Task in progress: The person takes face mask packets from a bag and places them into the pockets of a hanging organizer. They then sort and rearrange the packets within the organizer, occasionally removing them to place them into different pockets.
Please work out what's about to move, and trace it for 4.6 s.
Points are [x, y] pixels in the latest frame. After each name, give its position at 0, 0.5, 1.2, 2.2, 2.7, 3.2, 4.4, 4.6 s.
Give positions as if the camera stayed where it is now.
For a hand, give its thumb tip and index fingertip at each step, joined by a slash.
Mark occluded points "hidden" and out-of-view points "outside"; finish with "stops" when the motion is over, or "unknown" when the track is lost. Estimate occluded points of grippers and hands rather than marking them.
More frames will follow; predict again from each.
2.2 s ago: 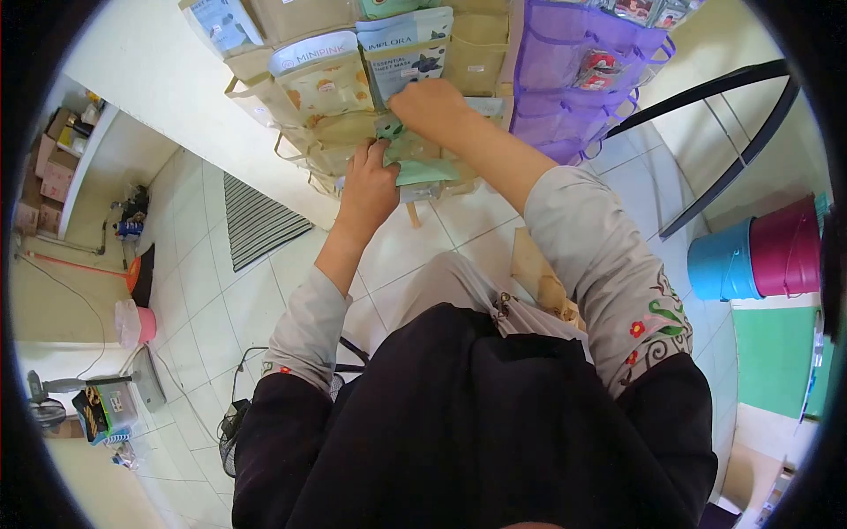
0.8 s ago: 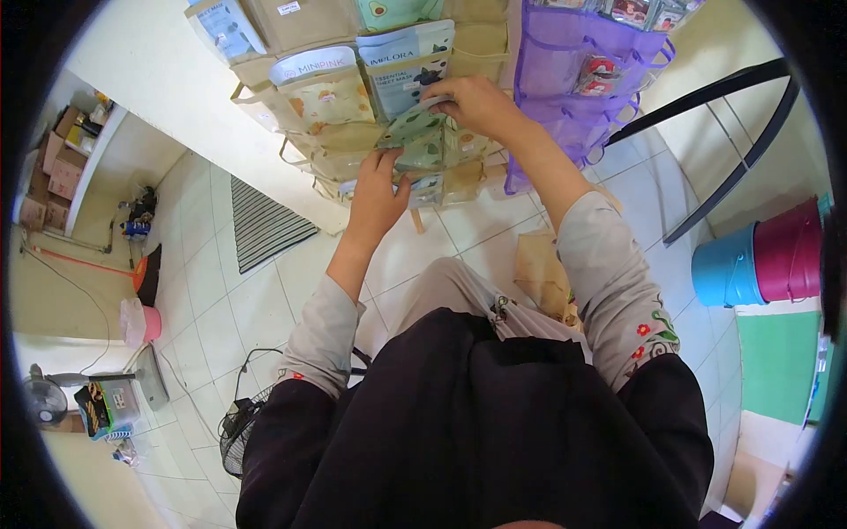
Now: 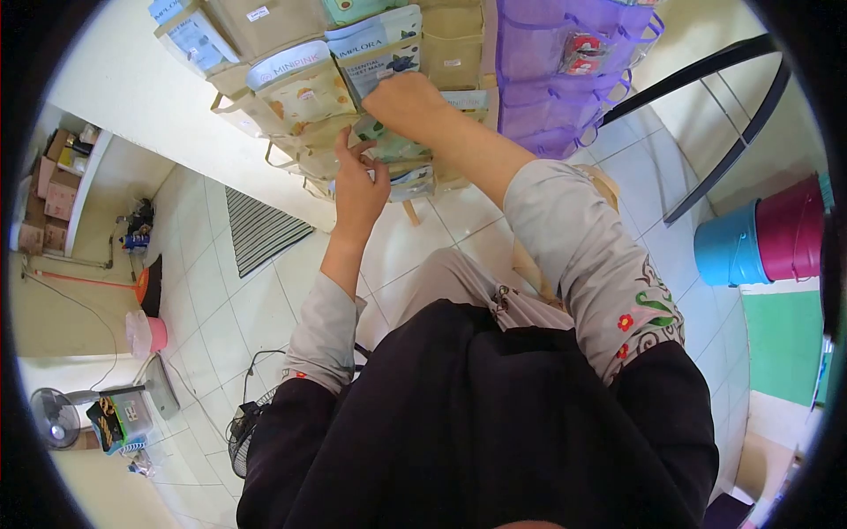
left hand: [380, 160]/[351, 131] [373, 150]/[340, 123] [372, 150]/[347, 127] [369, 151]/[353, 124] [363, 152]/[351, 124] [365, 150]/[351, 124] [367, 133]/[361, 132] [368, 134]/[361, 134]
right hand: [390, 110]/[389, 109] [391, 104]/[386, 105] [393, 114]/[390, 111] [400, 113]/[394, 109] [400, 117]/[391, 111] [399, 152]/[386, 130] [407, 157]/[397, 133] [414, 169]/[401, 149]

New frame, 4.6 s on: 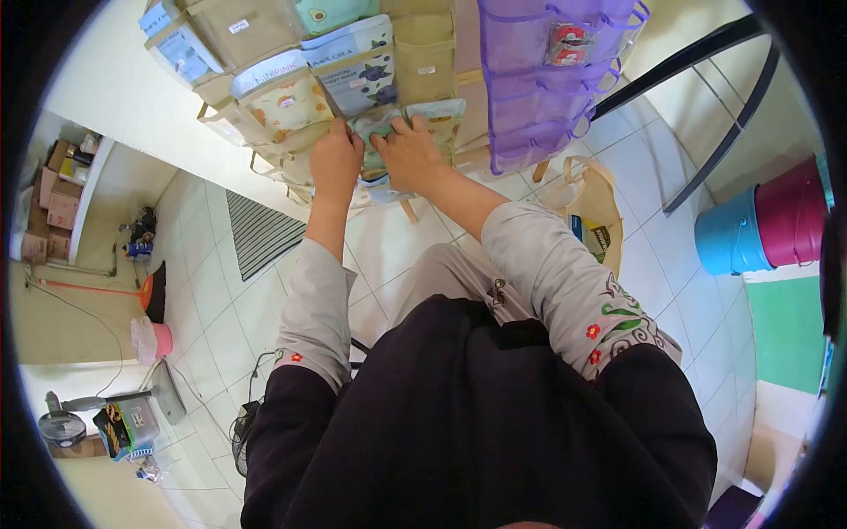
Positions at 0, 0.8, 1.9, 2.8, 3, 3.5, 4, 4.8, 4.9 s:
blue blueberry mask packets: [576, 227] [576, 227] [554, 230] [565, 191] [563, 190] [531, 158] hidden outside outside
blue blueberry mask packets: hidden hidden hidden [527, 156] [518, 152] [460, 150] [276, 12] [247, 31] [247, 30]
left hand: [354, 134]/[347, 135] [416, 148]/[408, 130] [523, 242]/[525, 241] [534, 203]/[532, 188] [523, 201]/[524, 184] [442, 175]/[452, 170] [258, 49]/[236, 38] [217, 46]/[199, 25] [219, 46]/[203, 24]
right hand: [400, 166]/[386, 148] [587, 217]/[587, 216] [558, 234]/[566, 229] [581, 191]/[574, 158] [579, 187]/[577, 157] [555, 168]/[548, 149] unknown

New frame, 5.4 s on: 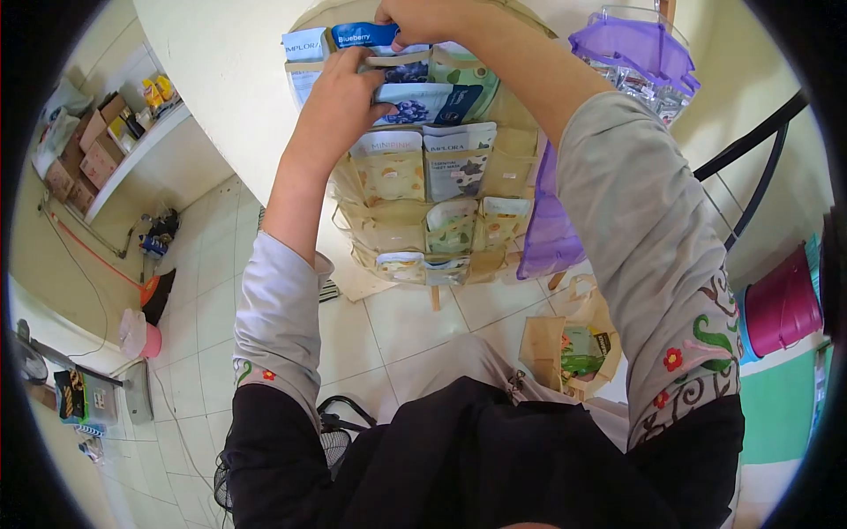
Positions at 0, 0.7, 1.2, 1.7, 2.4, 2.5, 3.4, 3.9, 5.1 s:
blue blueberry mask packets: [377, 50] [380, 85] stops
blue blueberry mask packets: [422, 104] [451, 219] [399, 201] [392, 209] [399, 230] stops
orange grapefruit mask packet: hidden hidden hidden hidden [565, 336] [565, 336] [550, 338] [595, 310] [618, 34]
left hand: [386, 106]/[380, 79] [447, 248]/[422, 219] [380, 205]/[380, 188] [378, 205]/[381, 192] [469, 235]/[468, 226] [527, 286]/[531, 281] [542, 336]/[543, 337] [581, 328]/[583, 301] [530, 73]/[540, 41]
right hand: [401, 46]/[393, 32] [469, 237]/[468, 208] [489, 257]/[491, 239] [527, 277]/[527, 265] [615, 298]/[613, 294] [592, 321]/[591, 317] [548, 340]/[556, 336] [606, 316]/[609, 309] [643, 26]/[647, 18]

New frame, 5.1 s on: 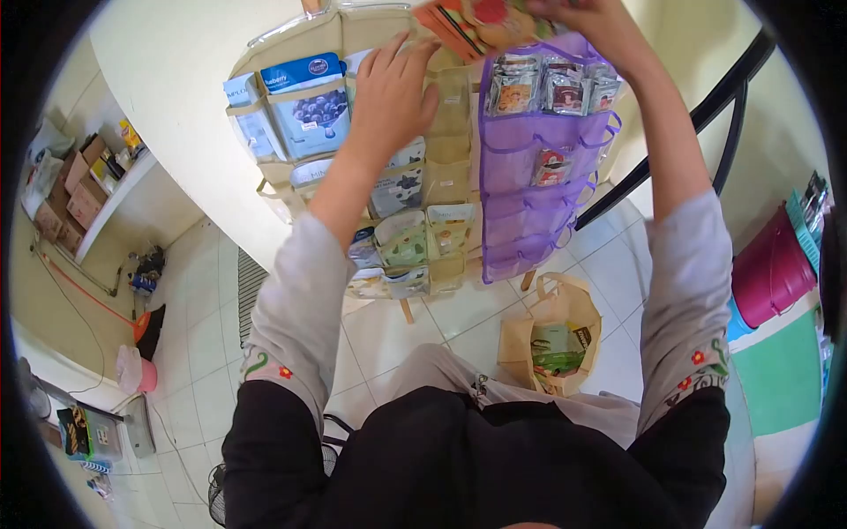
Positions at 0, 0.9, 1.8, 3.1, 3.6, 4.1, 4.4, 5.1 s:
orange grapefruit mask packet: [483, 22] [453, 34] [448, 39] [439, 68] [437, 85] [435, 107] stops
left hand: [432, 82]/[434, 50] [424, 76]/[409, 44] [409, 67]/[394, 56] [409, 69]/[400, 50] unknown
right hand: [527, 5]/outside [449, 21]/outside [444, 17]/[430, 2] [409, 41]/[405, 40] unknown

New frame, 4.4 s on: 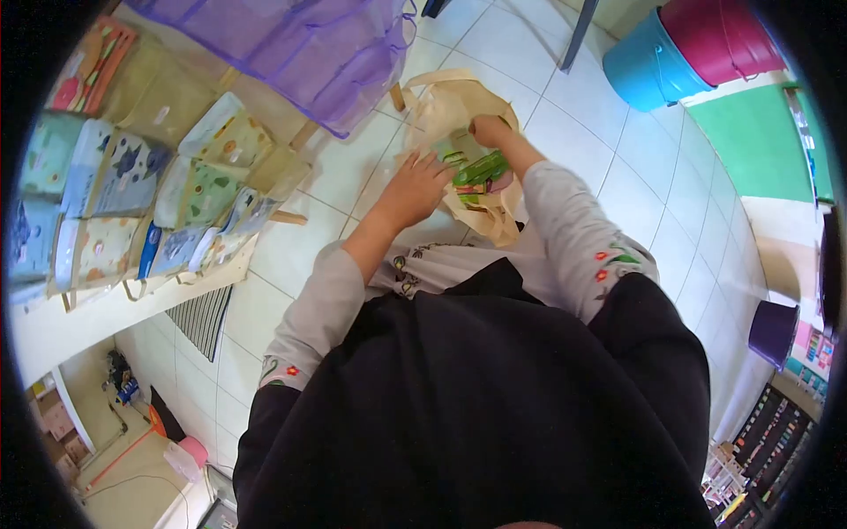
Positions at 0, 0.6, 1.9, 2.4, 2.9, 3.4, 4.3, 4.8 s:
green cucumber mask packets: [474, 163] [459, 156] [331, 142] [312, 184] [265, 205] [283, 193] [249, 174] [242, 180]
green aloe mask packets: hidden hidden [297, 140] [245, 161] [213, 191] [232, 204] [302, 198] [302, 209]
left hand: [445, 188]/[450, 170] [435, 188]/[434, 166] [343, 161]/[340, 140] [277, 202]/[276, 177] [244, 226]/[249, 195] [280, 227]/[261, 212] [281, 214]/[282, 209] [279, 221]/[279, 219]
right hand: [477, 136]/[472, 135] [471, 171]/[493, 146] [369, 105]/[384, 74] [344, 149]/[343, 113] [302, 154]/[304, 131] [327, 158]/[334, 134] [278, 143]/[269, 131] [265, 143]/[270, 142]

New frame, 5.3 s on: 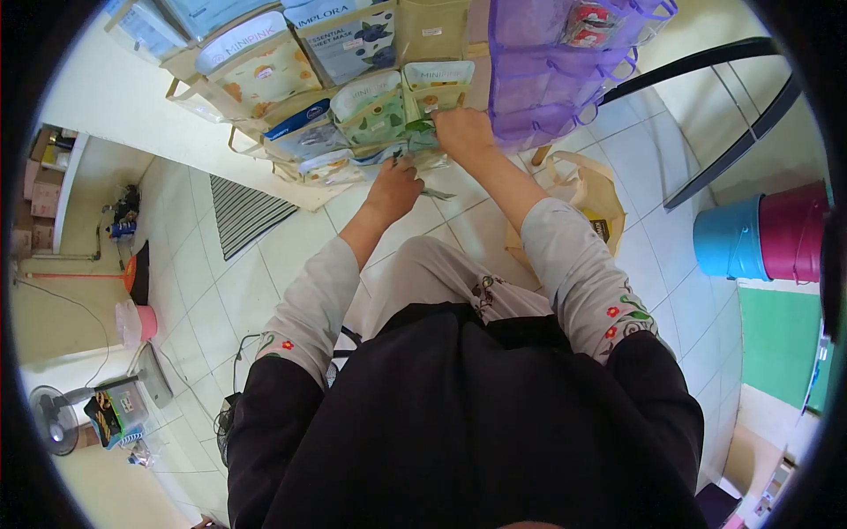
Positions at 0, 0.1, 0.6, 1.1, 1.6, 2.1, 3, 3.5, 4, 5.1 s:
green cucumber mask packets: [420, 136] [416, 139] [423, 146] [427, 149] hidden hidden [282, 211] stops
green aloe mask packets: [437, 194] [444, 192] [451, 190] [447, 190] [447, 121] [403, 125] [166, 15] [139, 71] [140, 82] [197, 107]
left hand: [411, 190]/[414, 186] [415, 190]/[418, 187] [424, 194]/[427, 188] [426, 193]/[433, 183] [432, 156]/[427, 139] [376, 132]/[354, 87] [156, 100]/[174, 82] [149, 131]/[160, 108] [169, 104]/[174, 103] [177, 96]/[187, 82]
right hand: [442, 129]/[442, 130] [440, 135]/[441, 137] [440, 139]/[438, 140] [439, 153]/[441, 146] [473, 141]/[470, 117] [433, 142]/[432, 99] outside [163, 27]/[139, 8] [147, 54]/[129, 37] [183, 82]/[174, 75]

